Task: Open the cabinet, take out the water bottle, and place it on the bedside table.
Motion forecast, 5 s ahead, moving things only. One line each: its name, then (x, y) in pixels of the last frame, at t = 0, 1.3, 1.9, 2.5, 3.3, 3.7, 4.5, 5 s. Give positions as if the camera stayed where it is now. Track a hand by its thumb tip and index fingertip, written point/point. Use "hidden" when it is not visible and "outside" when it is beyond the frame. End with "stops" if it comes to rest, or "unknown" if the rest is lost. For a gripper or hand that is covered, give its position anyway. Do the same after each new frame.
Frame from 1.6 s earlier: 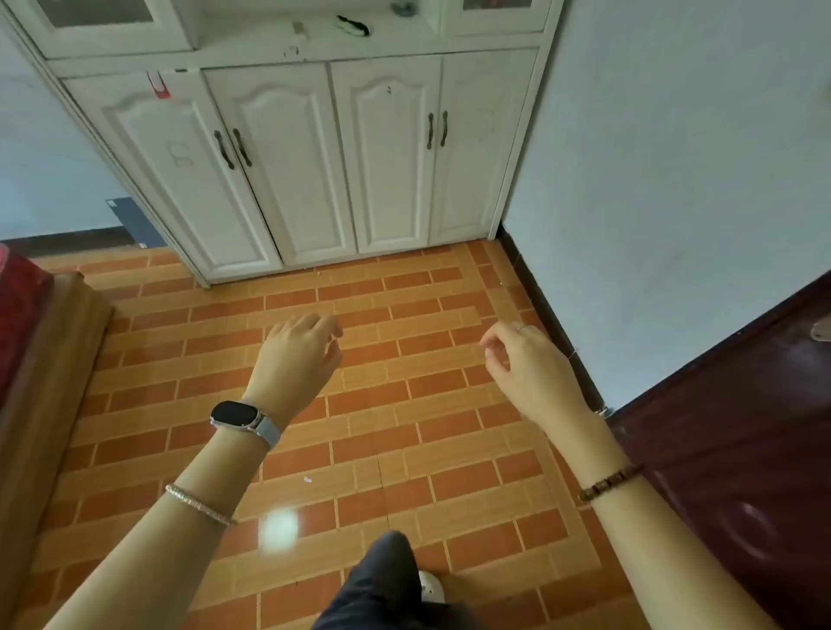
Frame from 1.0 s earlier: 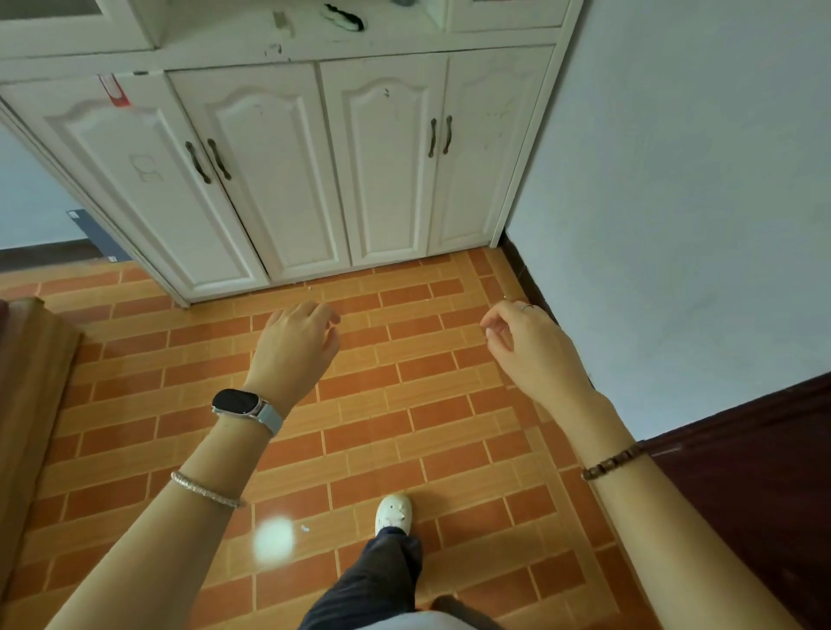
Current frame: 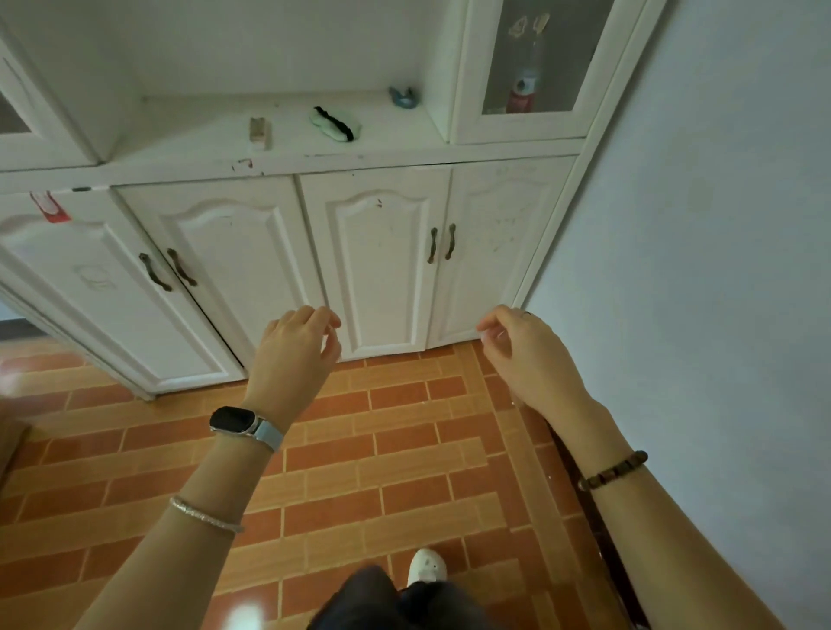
white glass-paneled cabinet door: (543, 58) (543, 58) (543, 58) (543, 58) outside outside outside outside
left hand: (329, 332)/(334, 326) (425, 125)/(429, 123) outside outside outside outside outside outside
right hand: (486, 332)/(480, 327) (507, 137)/(503, 134) outside outside outside outside outside outside

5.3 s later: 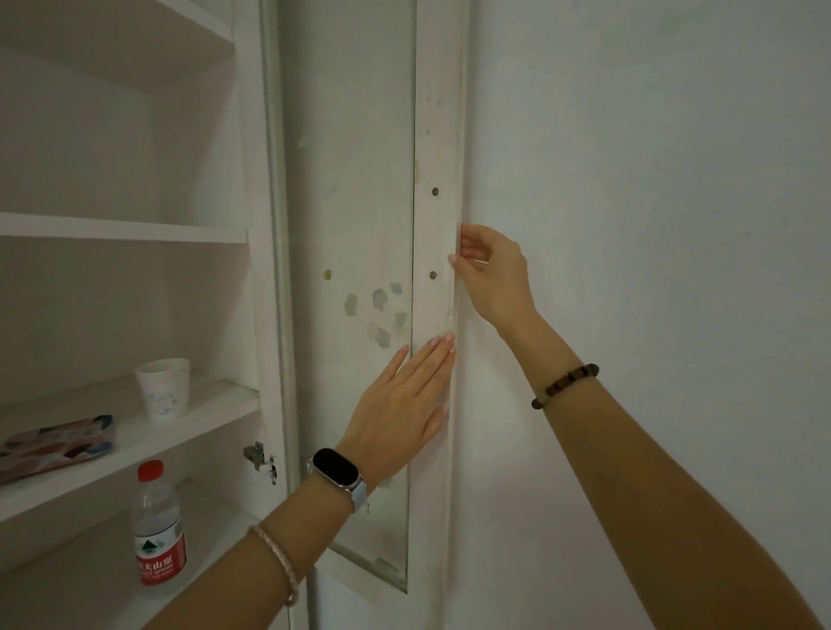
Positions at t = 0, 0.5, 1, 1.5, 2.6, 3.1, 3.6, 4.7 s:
white glass-paneled cabinet door: (366, 269) (352, 463) (352, 463) (352, 463) (352, 463) (352, 463) (352, 463) hidden
red-capped water bottle: (158, 533) (158, 533) (158, 533) (158, 533) (155, 522) (155, 533) outside hidden
left hand: (441, 400)/(449, 348) (373, 435)/(373, 399) (170, 574)/(163, 580) (98, 626)/(98, 626) (149, 596)/(135, 554) (145, 618)/(134, 568) outside unknown
right hand: (454, 256)/(454, 229) (422, 311)/(413, 288) (302, 471)/(304, 467) (209, 515)/(214, 508) (119, 511)/(142, 492) (120, 520)/(145, 507) outside/(75, 603) unknown

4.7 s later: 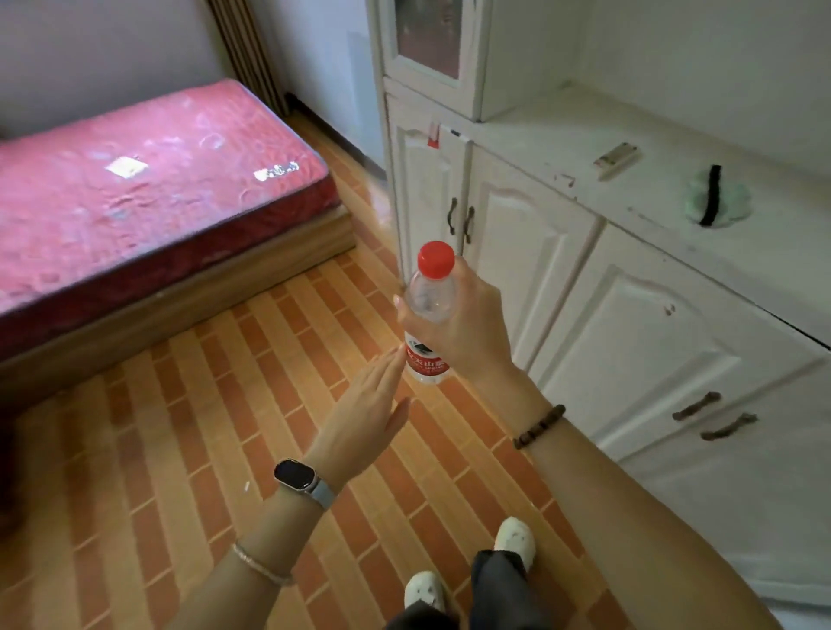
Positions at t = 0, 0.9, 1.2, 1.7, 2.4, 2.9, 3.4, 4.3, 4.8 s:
red-capped water bottle: (430, 316) (85, 321) outside outside outside outside outside outside outside
left hand: (412, 395)/(407, 340) (138, 400)/(101, 364) (36, 416)/outside outside outside outside outside outside outside
right hand: (393, 294)/(426, 269) (18, 325)/(50, 295) outside outside outside outside outside outside outside

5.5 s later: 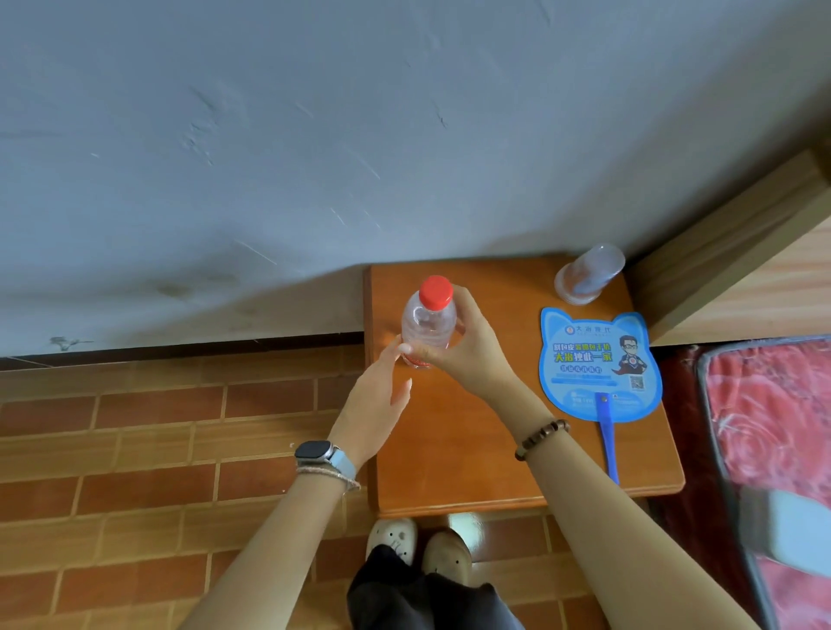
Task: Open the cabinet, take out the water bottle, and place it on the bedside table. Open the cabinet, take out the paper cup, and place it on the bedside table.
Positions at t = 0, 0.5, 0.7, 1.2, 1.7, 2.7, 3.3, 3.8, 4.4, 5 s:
red-capped water bottle: (427, 325) (428, 318) (423, 291) (418, 265) (414, 270) (414, 270) (414, 270) hidden hidden hidden
left hand: (414, 375)/(408, 332) (431, 352)/(411, 315) (432, 329)/(409, 295) (427, 311)/(402, 276) (370, 355)/(361, 329) unknown
right hand: (400, 346)/(427, 290) (455, 369)/(446, 321) (454, 342)/(440, 297) (454, 319)/(439, 272) (487, 345)/(479, 314) outside unknown

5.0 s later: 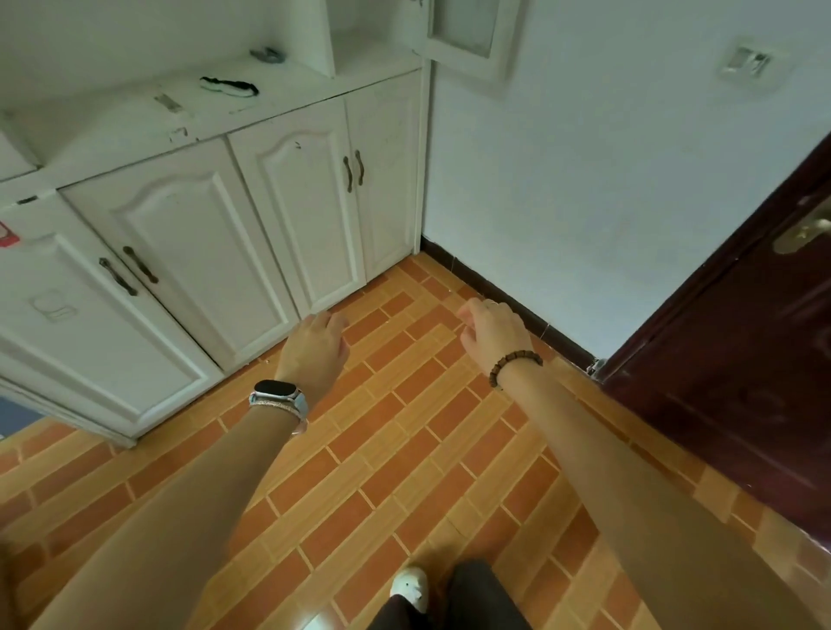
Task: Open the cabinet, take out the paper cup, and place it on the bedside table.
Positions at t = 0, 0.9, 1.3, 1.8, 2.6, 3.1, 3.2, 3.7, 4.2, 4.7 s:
left hand: (340, 337)/(343, 321) (384, 178)/(385, 173) (379, 125)/(381, 120) (362, 64)/(365, 58) outside outside outside outside outside (371, 5)/outside
right hand: (467, 323)/(461, 310) (478, 165)/(469, 161) (461, 120)/(454, 115) (436, 50)/(432, 45) outside outside outside outside outside outside

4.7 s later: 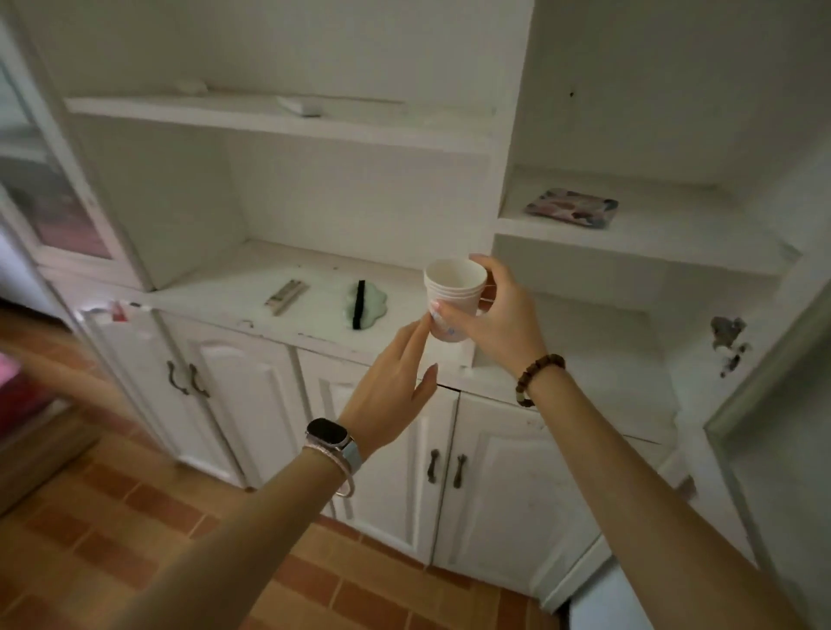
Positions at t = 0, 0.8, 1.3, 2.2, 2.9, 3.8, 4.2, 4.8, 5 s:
stack of white paper cups: (453, 296) outside outside hidden hidden hidden hidden hidden hidden
left hand: (438, 364)/(435, 308) outside unknown
right hand: (434, 306)/(465, 258) outside unknown

